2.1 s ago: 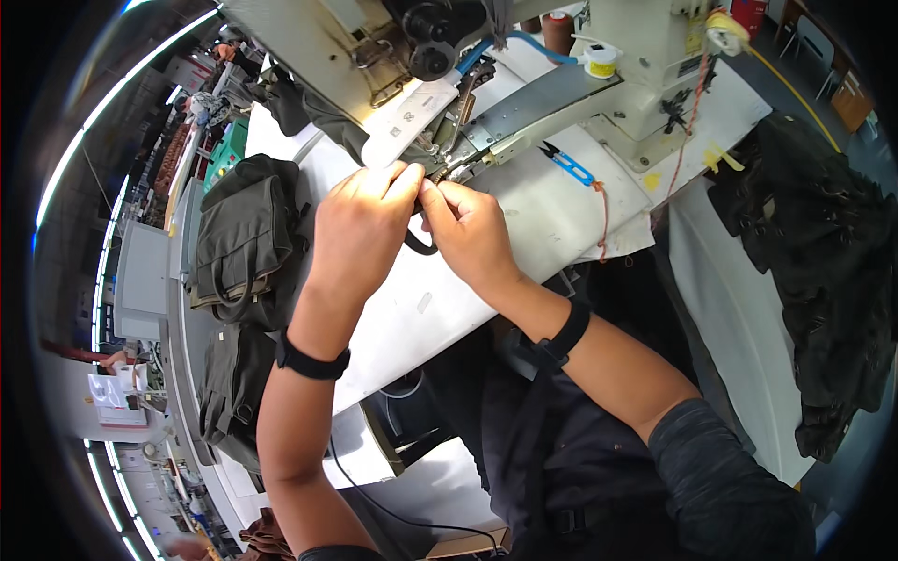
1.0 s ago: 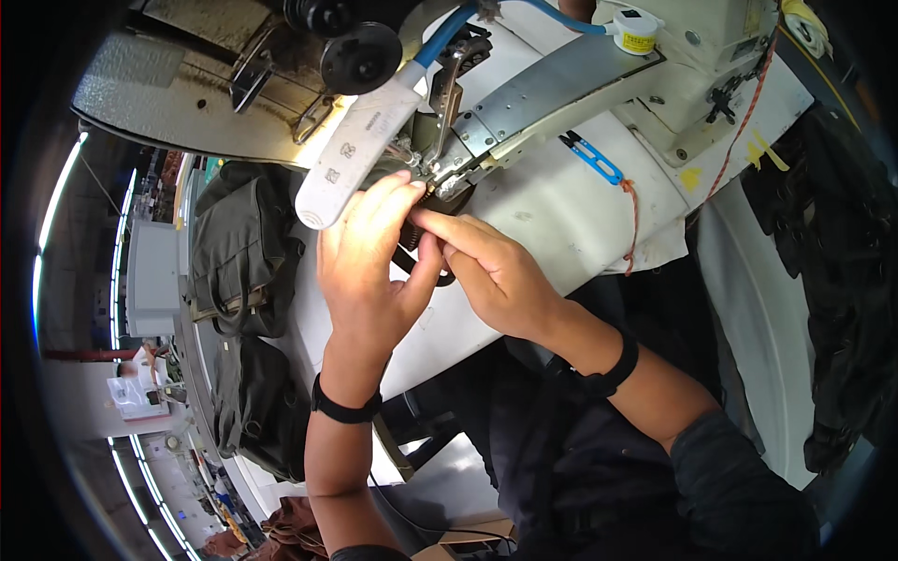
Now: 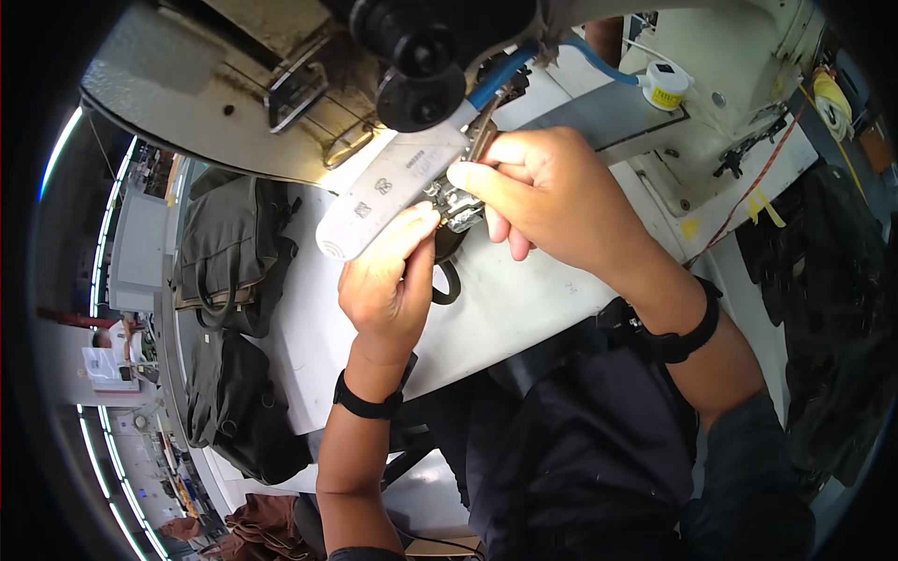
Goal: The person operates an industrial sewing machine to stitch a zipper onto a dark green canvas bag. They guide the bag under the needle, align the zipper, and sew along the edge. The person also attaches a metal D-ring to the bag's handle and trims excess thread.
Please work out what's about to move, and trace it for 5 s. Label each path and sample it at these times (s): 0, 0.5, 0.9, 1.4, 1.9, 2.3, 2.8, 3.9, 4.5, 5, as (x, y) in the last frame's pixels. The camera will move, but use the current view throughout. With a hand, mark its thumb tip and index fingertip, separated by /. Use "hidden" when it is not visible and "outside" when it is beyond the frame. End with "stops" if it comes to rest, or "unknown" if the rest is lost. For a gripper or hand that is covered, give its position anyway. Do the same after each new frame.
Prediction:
dark green canvas bag with zipper: (400, 217) (396, 219) (386, 210) (375, 198) (388, 204) (337, 152) (336, 146) (307, 305) (404, 340) (425, 351)
right hand: (459, 174)/(481, 210) (464, 172)/(489, 212) (464, 171)/(485, 212) (464, 170)/(489, 212) (461, 173)/(477, 202) (458, 164)/(460, 187) (459, 164)/(463, 193) (485, 225)/(424, 265) (505, 240)/(486, 264) (473, 207)/(459, 230)

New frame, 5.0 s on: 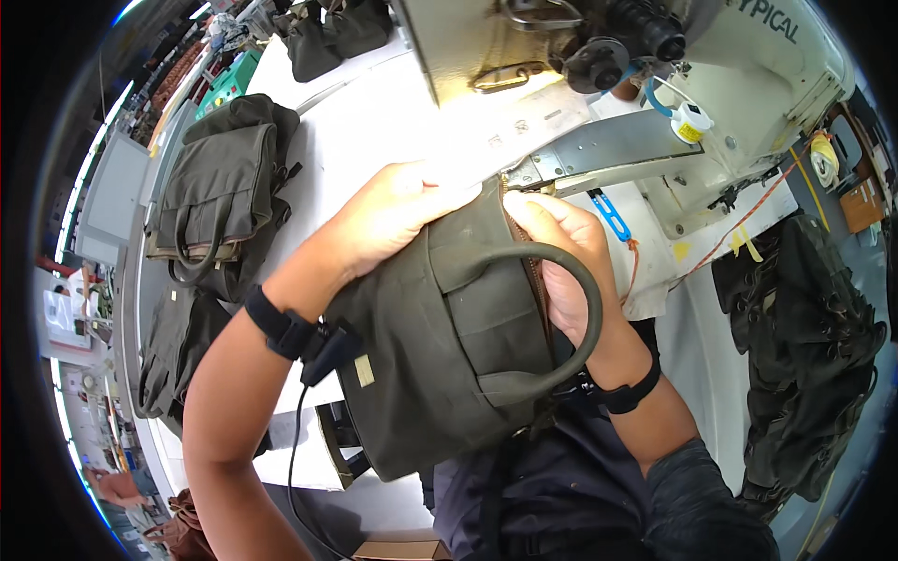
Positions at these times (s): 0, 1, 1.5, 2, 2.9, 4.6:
left hand: (468, 185)/(480, 186) (478, 193)/(493, 185) (479, 191)/(482, 180) (473, 180)/(481, 168) (473, 190)/(475, 186) (474, 178)/(471, 149)

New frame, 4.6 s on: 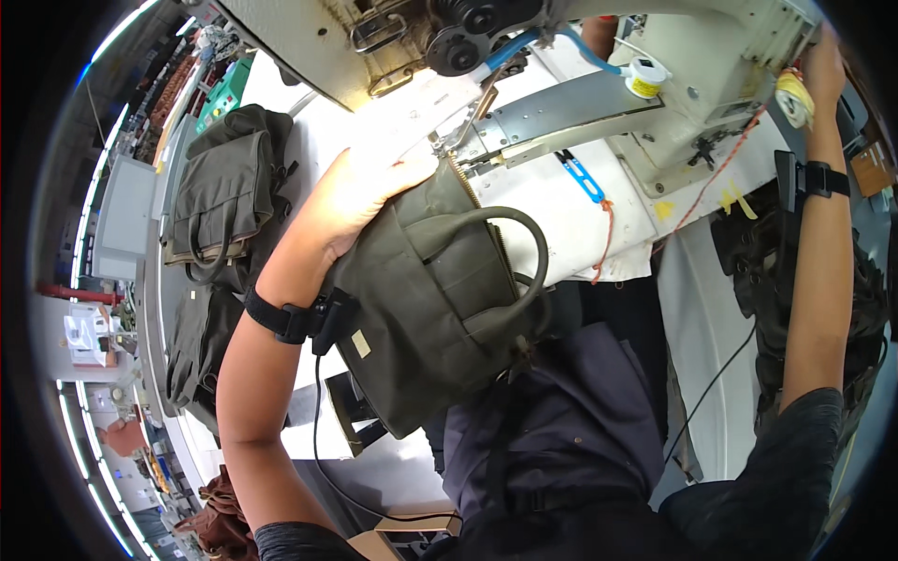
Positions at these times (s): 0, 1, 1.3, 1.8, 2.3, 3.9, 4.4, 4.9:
left hand: (430, 161)/(433, 134) (402, 190)/(404, 182) (404, 198)/(408, 181) (428, 189)/(432, 178) (427, 183)/(431, 164) (450, 121)/(458, 128) (399, 147)/(383, 131) (504, 355)/(493, 335)

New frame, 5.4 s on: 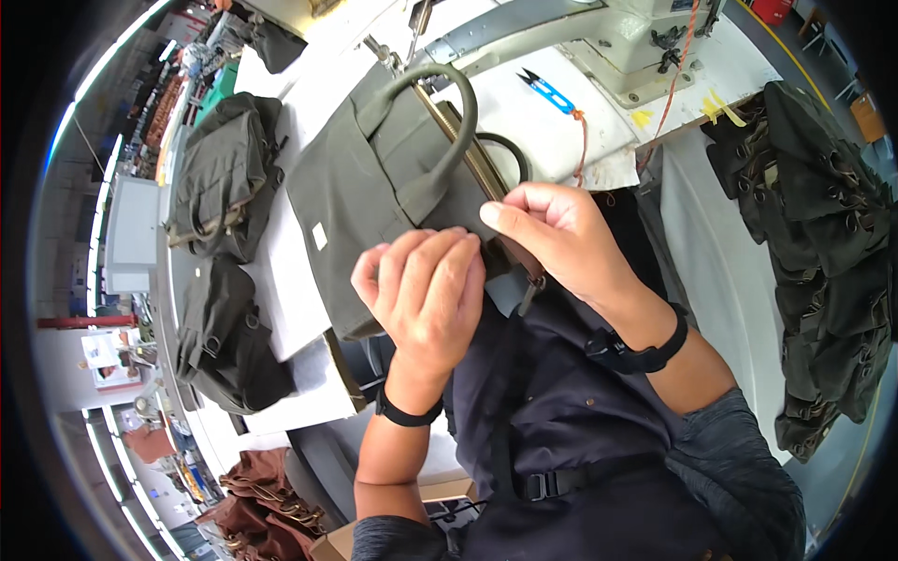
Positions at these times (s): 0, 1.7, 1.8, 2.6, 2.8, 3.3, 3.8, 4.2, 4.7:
dark green canvas bag with zipper: (386, 196) (389, 175) (388, 172) (379, 166) (375, 162) (368, 157) (393, 154) (393, 161) (381, 152)
left hand: (467, 246)/(469, 243) (488, 269)/(433, 201) (488, 266)/(433, 199) (488, 250)/(434, 155) (446, 206)/(417, 149) (405, 175)/(408, 116) (405, 170)/(400, 123) (402, 190)/(394, 145) (401, 173)/(403, 118)
right hand: (487, 208)/(494, 233) (491, 219)/(503, 262) (493, 217)/(504, 260) (466, 220)/(480, 239) (449, 148)/(445, 143) (422, 112)/(419, 119) (402, 117)/(407, 123) (414, 117)/(421, 132) (424, 116)/(419, 131)

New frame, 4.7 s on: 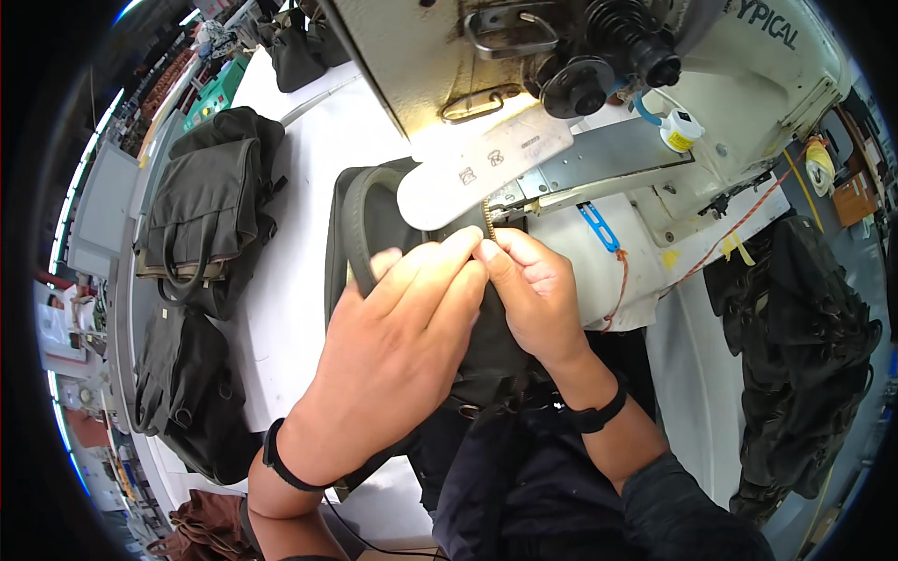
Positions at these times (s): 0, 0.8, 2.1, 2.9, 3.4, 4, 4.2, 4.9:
dark green canvas bag with zipper: (428, 280) (441, 303) (439, 300) (422, 293) (421, 300) (426, 306) (432, 301) (422, 304)
left hand: (454, 318)/(471, 255) (402, 262)/(406, 209) (428, 304)/(446, 219) (412, 320)/(437, 244) (420, 342)/(444, 269) (379, 351)/(411, 305) (385, 176)/(406, 150) (453, 190)/(470, 116)
right hand: (482, 244)/(469, 256) (487, 250)/(479, 263) (488, 238)/(467, 243) (473, 211)/(480, 258) (479, 206)/(503, 258) (482, 213)/(506, 262) (486, 213)/(508, 263) (479, 219)/(509, 254)

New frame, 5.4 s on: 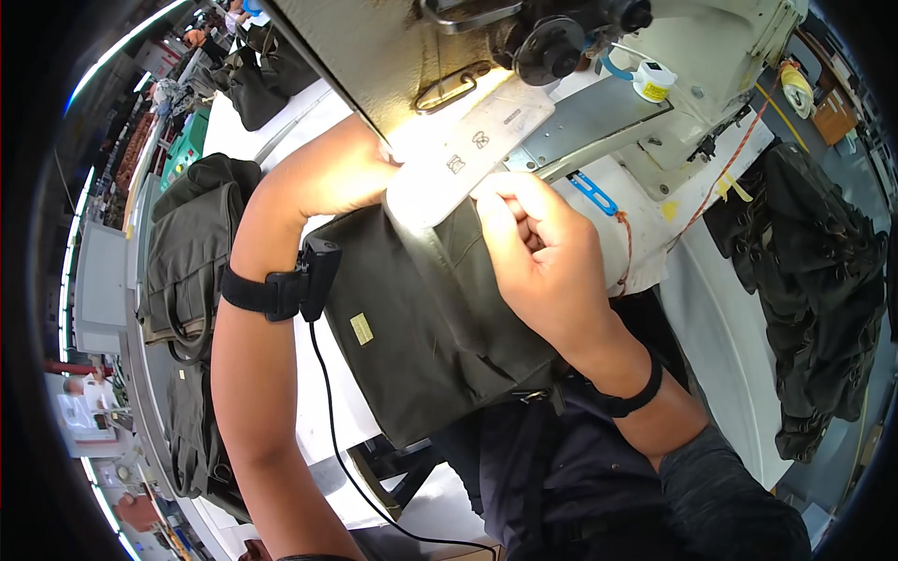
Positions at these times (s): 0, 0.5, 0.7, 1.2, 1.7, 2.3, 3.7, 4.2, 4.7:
dark green canvas bag with zipper: (432, 316) (427, 311) (430, 309) (443, 305) (445, 303) (442, 307) (453, 299) (439, 287) (418, 277)
left hand: (420, 190)/(433, 125) (422, 184)/(443, 127) (410, 183)/(427, 129) (407, 182)/(419, 147) (331, 232)/(335, 207) (420, 368)/(397, 311) (477, 298)/(477, 241) (462, 278)/(472, 213) (474, 264)/(469, 213)
right hand: (472, 217)/(482, 205) (474, 230)/(466, 199) (476, 237)/(462, 201) (470, 240)/(467, 210) (469, 230)/(477, 248) (462, 213)/(480, 247) (500, 258)/(479, 261) (489, 234)/(467, 238) (500, 210)/(480, 211)

